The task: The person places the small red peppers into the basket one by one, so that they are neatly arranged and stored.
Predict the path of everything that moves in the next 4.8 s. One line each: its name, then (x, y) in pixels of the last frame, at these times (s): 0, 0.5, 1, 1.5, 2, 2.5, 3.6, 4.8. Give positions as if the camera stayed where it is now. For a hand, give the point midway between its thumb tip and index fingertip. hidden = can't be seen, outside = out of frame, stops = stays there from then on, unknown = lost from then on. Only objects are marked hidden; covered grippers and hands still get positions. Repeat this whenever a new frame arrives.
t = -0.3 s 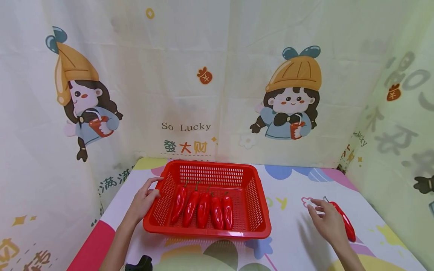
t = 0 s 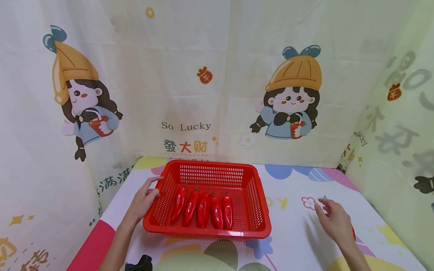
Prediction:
small red pepper: (341, 219) (341, 219) (340, 217) (339, 217) (339, 216) (336, 215) (318, 206) (300, 196)
right hand: (321, 206) (330, 207) (339, 211) (341, 213) (341, 216) (337, 215) (317, 206) (300, 197)

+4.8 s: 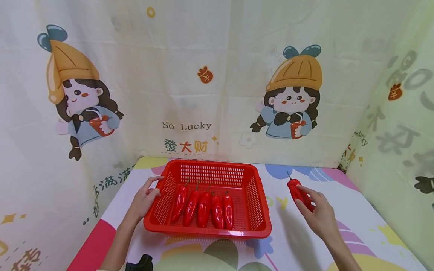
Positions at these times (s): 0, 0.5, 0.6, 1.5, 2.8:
small red pepper: (300, 196) (291, 193) (288, 193) (271, 195) (240, 212)
right hand: (300, 196) (290, 193) (288, 193) (269, 195) (252, 197)

